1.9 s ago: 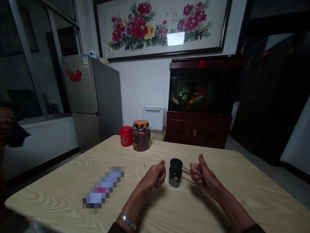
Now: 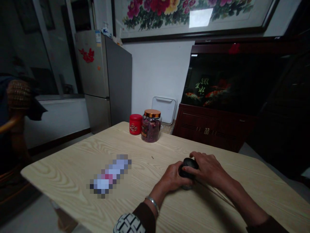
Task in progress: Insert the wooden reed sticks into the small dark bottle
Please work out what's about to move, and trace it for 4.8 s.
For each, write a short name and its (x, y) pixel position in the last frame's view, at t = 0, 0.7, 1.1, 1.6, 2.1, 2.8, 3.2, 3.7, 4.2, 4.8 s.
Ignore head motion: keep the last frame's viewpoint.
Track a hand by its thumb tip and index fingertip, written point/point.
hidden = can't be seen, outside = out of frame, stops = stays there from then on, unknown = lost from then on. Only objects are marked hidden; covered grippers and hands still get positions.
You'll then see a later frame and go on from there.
round black bottle lid: (189, 164) (190, 165) (191, 165) (208, 181) (190, 211) stops
wooden reed stick: hidden hidden hidden hidden hidden hidden hidden (226, 169) (215, 140) (190, 150)
right hand: (187, 168)/(188, 158) (188, 173)/(187, 156) (190, 173)/(186, 161) (204, 187)/(204, 175) (204, 200)/(204, 190) (213, 183)/(215, 185) (220, 189)/(218, 191) (226, 170)/(225, 170) (210, 146)/(209, 145) (201, 158)/(200, 163)

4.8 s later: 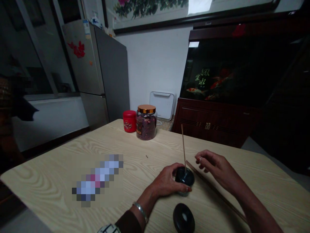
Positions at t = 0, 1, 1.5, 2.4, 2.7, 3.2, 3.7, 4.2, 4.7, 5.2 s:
wooden reed stick: hidden (213, 176) (219, 143) (189, 149) stops
wooden reed stick: hidden hidden hidden hidden hidden (213, 187) (231, 140) (196, 146) (186, 147) (186, 147)
right hand: (198, 159)/(196, 163) (210, 169)/(212, 174) (216, 145)/(216, 145) (209, 182)/(208, 182) (208, 180)/(207, 181) (207, 180)/(209, 183) (230, 141)/(232, 142) (195, 153)/(196, 153) (207, 181)/(207, 181) unknown

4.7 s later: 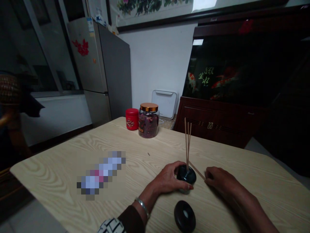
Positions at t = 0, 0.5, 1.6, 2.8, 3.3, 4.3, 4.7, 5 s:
wooden reed stick: hidden hidden hidden (230, 139) (193, 145) hidden hidden hidden
wooden reed stick: hidden hidden hidden (220, 198) (220, 198) (231, 138) (228, 138) (197, 146)

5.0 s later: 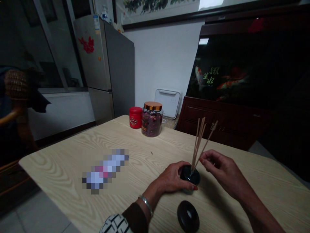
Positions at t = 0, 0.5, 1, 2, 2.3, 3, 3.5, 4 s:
small dark glass bottle: (189, 178) (190, 176) (189, 178) (196, 153) (196, 153) (196, 153) (193, 151) (188, 169)
left hand: (198, 192)/(194, 169) (196, 194)/(193, 164) (194, 198)/(192, 162) (185, 170)/(185, 154) (208, 167)/(192, 101) (207, 168)/(194, 104) (179, 164)/(178, 162) (192, 185)/(185, 155)
right hand: (202, 159)/(202, 162) (194, 179)/(189, 165) (190, 185)/(183, 166) (215, 165)/(211, 155) unknown

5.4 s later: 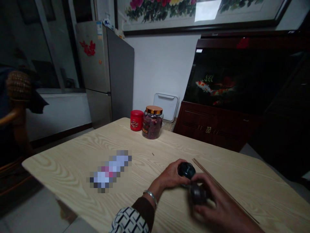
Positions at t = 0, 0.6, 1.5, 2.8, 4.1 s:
round black bottle lid: (197, 194) (191, 161) stops
right hand: (197, 201)/(190, 178) (192, 164)/(195, 158) (188, 165)/(184, 153) (184, 163)/(189, 158) (190, 168)/(187, 152)

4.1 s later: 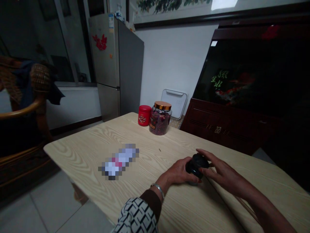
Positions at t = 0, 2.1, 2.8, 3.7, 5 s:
small dark glass bottle: (194, 170) (200, 183) (197, 187) (197, 184) (196, 180)
round black bottle lid: (200, 162) (203, 172) (205, 174) (222, 163) (191, 208)
left hand: (202, 184)/(199, 164) (208, 202)/(205, 176) (206, 194)/(202, 176) (207, 195)/(202, 172) (205, 190)/(198, 167)
right hand: (201, 167)/(197, 151) (196, 175)/(204, 169) (207, 191)/(194, 161) (224, 174)/(217, 153) (226, 193)/(223, 193)

